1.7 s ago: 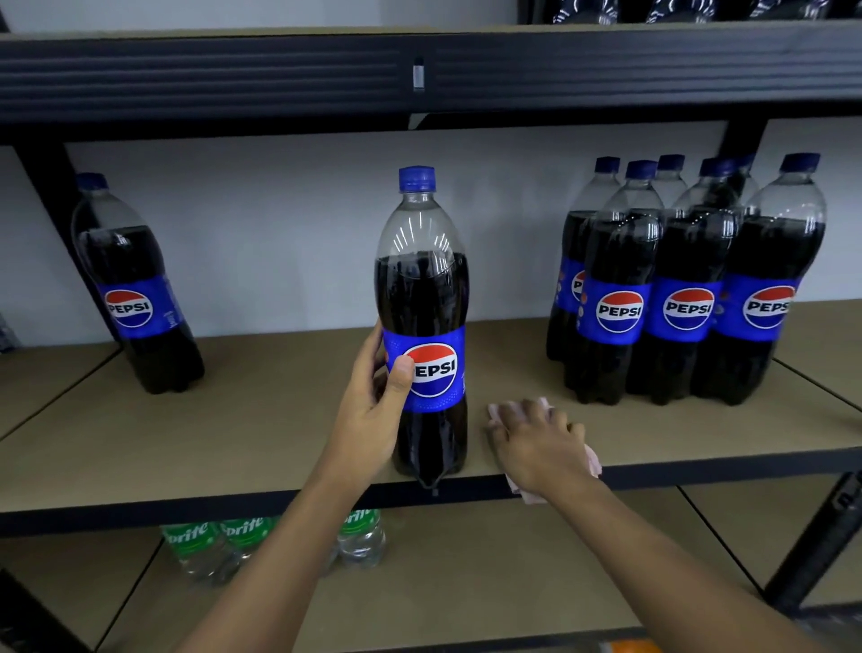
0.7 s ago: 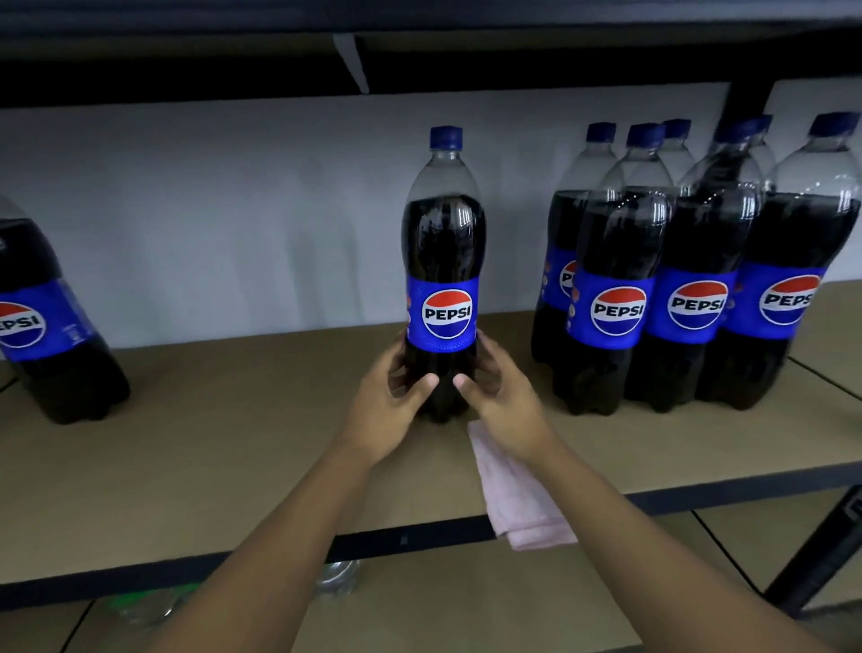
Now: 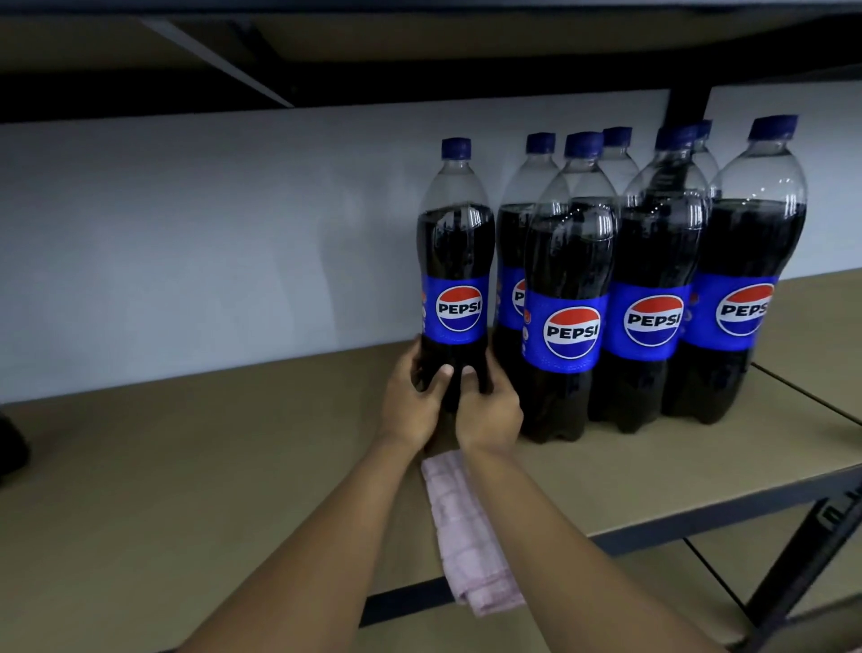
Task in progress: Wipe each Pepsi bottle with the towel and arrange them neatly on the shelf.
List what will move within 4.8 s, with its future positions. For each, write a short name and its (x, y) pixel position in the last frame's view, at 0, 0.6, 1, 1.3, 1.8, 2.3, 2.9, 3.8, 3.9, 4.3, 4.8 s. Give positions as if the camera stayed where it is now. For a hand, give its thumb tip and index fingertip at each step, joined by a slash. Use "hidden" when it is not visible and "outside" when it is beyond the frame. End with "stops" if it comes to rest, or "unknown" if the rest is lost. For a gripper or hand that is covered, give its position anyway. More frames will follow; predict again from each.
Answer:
Pepsi bottle with blue label: (455, 272) (460, 270) (424, 295) stops
Pepsi bottle with blue label: (8, 442) (8, 442) (8, 442) (8, 442) outside outside (195, 395) (272, 399) (269, 401) (253, 413) (264, 403)
pink towel: (469, 532) (469, 532) (469, 532) (469, 532) (469, 532) (469, 532) (469, 532) (494, 525) (491, 525) (279, 388) (271, 511)
left hand: (452, 368)/(430, 335) (448, 368)/(429, 337) (241, 421)/(235, 406) outside outside outside (232, 544)/(191, 498) (292, 525)/(255, 448) (285, 526)/(251, 447) (231, 424)/(229, 355) (247, 427)/(265, 376)
right hand: (471, 369)/(489, 345) (466, 373)/(487, 357) (287, 424)/(288, 404) (78, 459)/(101, 441) outside outside/(6, 443) (278, 529)/(293, 459) (439, 488)/(433, 469) (446, 484)/(430, 462) (318, 312)/(332, 210) (280, 469)/(290, 385)

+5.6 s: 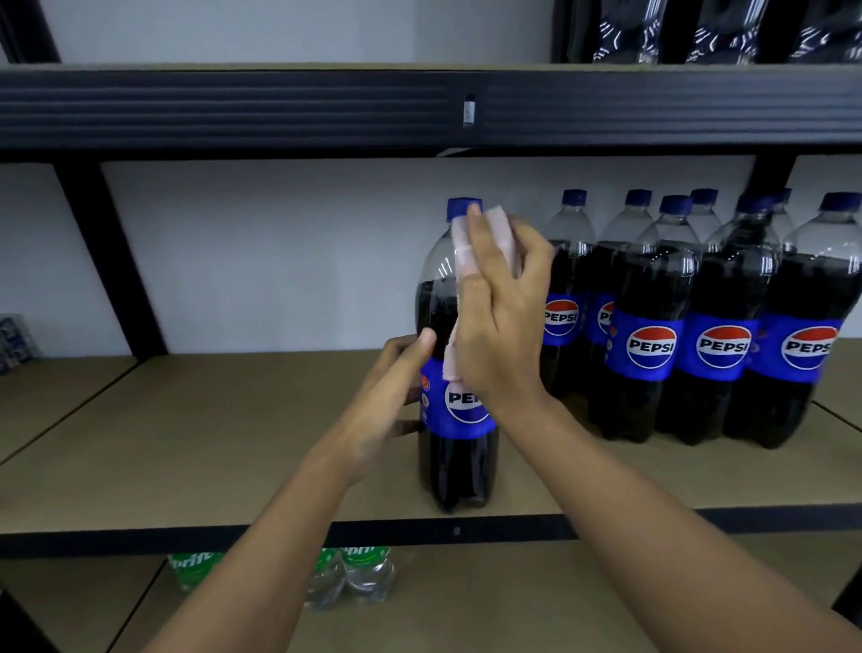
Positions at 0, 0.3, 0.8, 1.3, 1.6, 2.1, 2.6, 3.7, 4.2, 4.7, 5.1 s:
Pepsi bottle with blue label: (451, 357) (463, 354) (469, 363) (468, 363) (453, 364) (454, 366) (455, 362) (450, 362) (453, 362) (450, 361) (445, 364)
pink towel: (471, 283) (472, 419) (488, 304) (481, 402) (472, 333) (482, 341) (469, 454) (477, 326) (476, 381) (468, 442) (470, 320)
left hand: (431, 329)/(440, 344) (443, 319)/(444, 344) (459, 320)/(448, 325) (442, 336)/(448, 353) (411, 333)/(426, 335) (440, 353)/(435, 358) (459, 363)/(432, 346) (441, 355)/(432, 355) (454, 368)/(432, 346) (440, 366)/(428, 359) (429, 364)/(435, 368)
right hand: (477, 262)/(480, 211) (473, 414)/(501, 360) (511, 270)/(517, 224) (503, 371)/(528, 317) (497, 302)/(510, 254) (499, 304)/(511, 251) (486, 423)/(500, 376) (497, 294)/(503, 244) (497, 350)/(513, 298) (481, 418)/(507, 369) (494, 286)/(498, 236)

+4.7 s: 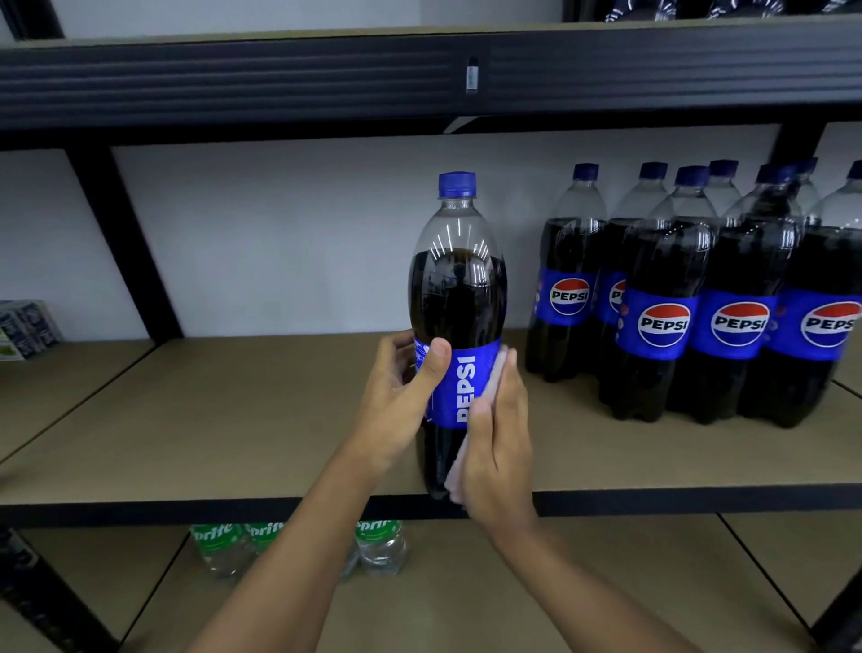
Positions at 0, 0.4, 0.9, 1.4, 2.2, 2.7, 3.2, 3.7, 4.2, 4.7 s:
Pepsi bottle with blue label: (457, 338) (452, 341) (457, 338) (451, 337) (448, 342) (448, 339) (448, 343) (455, 352) (440, 361) (450, 357)
pink towel: (477, 421) (479, 301) (478, 395) (466, 420) (465, 437) (468, 360) (480, 315) (479, 449) (420, 241) (458, 259)
left hand: (446, 343)/(435, 337) (435, 341)/(442, 346) (451, 352)/(433, 344) (454, 362)/(429, 338) (444, 369)/(431, 354) (440, 355)/(427, 322) (434, 323)/(430, 291) (433, 317)/(433, 297) (412, 344)/(426, 321) (431, 328)/(441, 306)
right hand: (487, 394)/(513, 345) (500, 261)/(505, 210) (494, 360)/(513, 313) (482, 391)/(502, 336) (474, 414)/(500, 360) (483, 335)/(508, 278) (503, 278)/(514, 224) (486, 411)/(506, 360) (422, 220)/(415, 152) (461, 181)/(426, 161)

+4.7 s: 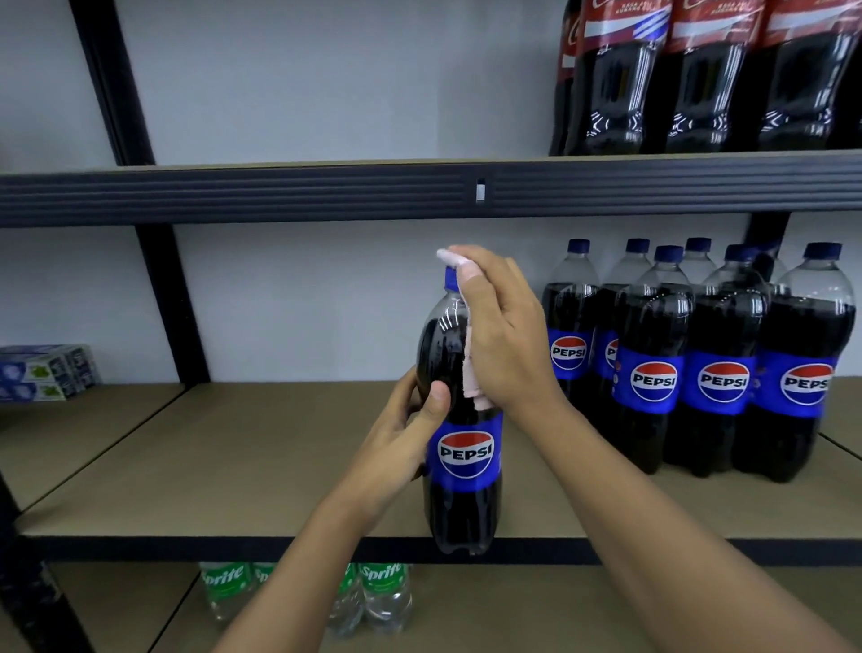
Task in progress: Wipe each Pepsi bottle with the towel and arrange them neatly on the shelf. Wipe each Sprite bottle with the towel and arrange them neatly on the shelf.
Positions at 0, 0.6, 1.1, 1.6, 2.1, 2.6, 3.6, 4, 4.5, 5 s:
Pepsi bottle with blue label: (461, 407) (456, 384) (452, 381) (454, 376) (498, 345) (563, 346) (581, 336) stops
pink towel: (469, 330) (507, 500) (585, 525) (592, 515) (592, 515) (592, 515) (592, 515) (604, 517) (557, 585) outside
left hand: (445, 381)/(453, 362) (463, 396)/(438, 365) (456, 418)/(434, 376) (462, 497)/(433, 436) (505, 433)/(495, 392) (568, 432)/(556, 393) (428, 500)/(411, 483) (414, 505)/(405, 488) (477, 609)/(470, 595) outside
right hand: (471, 267)/(444, 251) (512, 459)/(505, 424) (540, 488)/(543, 478) (477, 482)/(496, 427) (515, 428)/(535, 387) (584, 426)/(609, 398) (468, 496)/(471, 489) (510, 493)/(516, 478) (547, 590)/(532, 569) outside

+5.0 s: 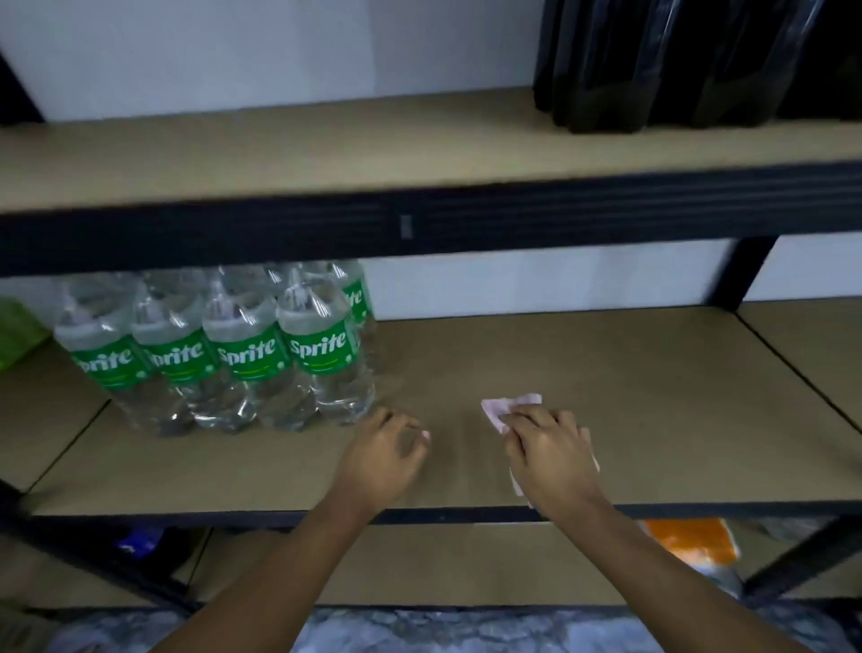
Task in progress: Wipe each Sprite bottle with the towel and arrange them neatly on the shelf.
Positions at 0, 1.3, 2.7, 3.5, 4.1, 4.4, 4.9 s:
pink towel: (523, 428) (511, 472) (520, 480) (521, 464) (416, 438) (386, 440) (363, 421)
Sprite bottle with green label: (323, 343) (323, 343) (362, 385) (385, 411) (386, 408) (377, 413) (376, 420)
left hand: (425, 436)/(416, 438) (433, 445)/(426, 441) (372, 431)/(341, 394) (386, 453)/(361, 389) (343, 396)/(357, 363) (359, 402)/(381, 370) (359, 407)/(377, 374)
right hand: (512, 432)/(502, 434) (498, 446)/(494, 430) (383, 433)/(408, 390) (477, 439)/(485, 412) (430, 376)/(426, 336) (374, 417)/(392, 380) (372, 379)/(386, 326)

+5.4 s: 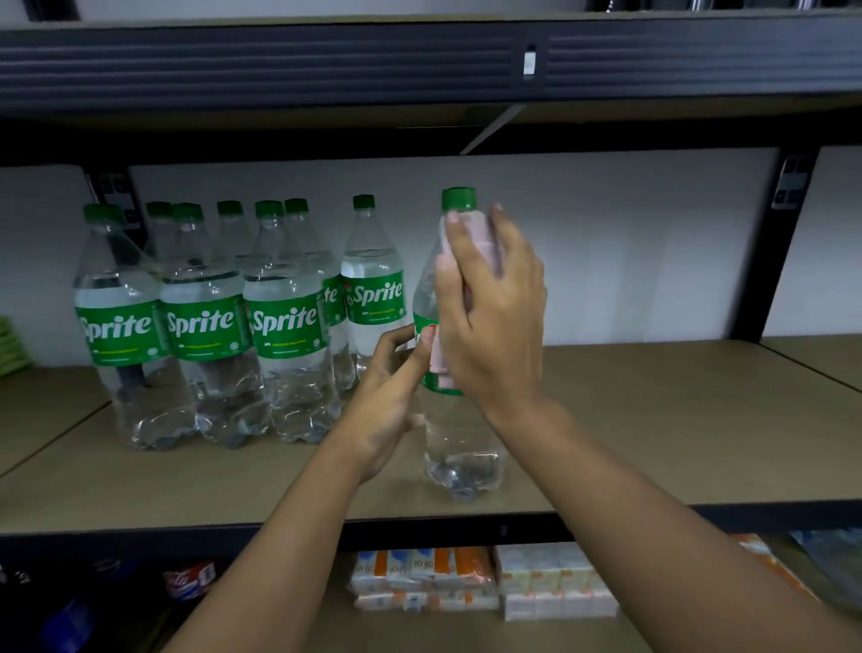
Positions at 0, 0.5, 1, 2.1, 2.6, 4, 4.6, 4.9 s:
pink towel: (461, 289) (476, 381) (469, 422) (479, 308) (479, 339) (465, 302) (474, 315) (476, 413)
left hand: (437, 327)/(437, 332) (419, 315)/(438, 322) (452, 321)/(433, 318) (466, 308)/(448, 325) (434, 324)/(425, 329) (434, 325)/(437, 335) (460, 313)/(436, 318) (437, 320)/(435, 320)
right hand: (451, 261)/(458, 215) (488, 347)/(515, 293) (479, 398)/(510, 347) (499, 268)/(506, 221) (501, 293)/(505, 248) (485, 253)/(485, 212) (494, 263)/(494, 219) (496, 376)/(513, 325)

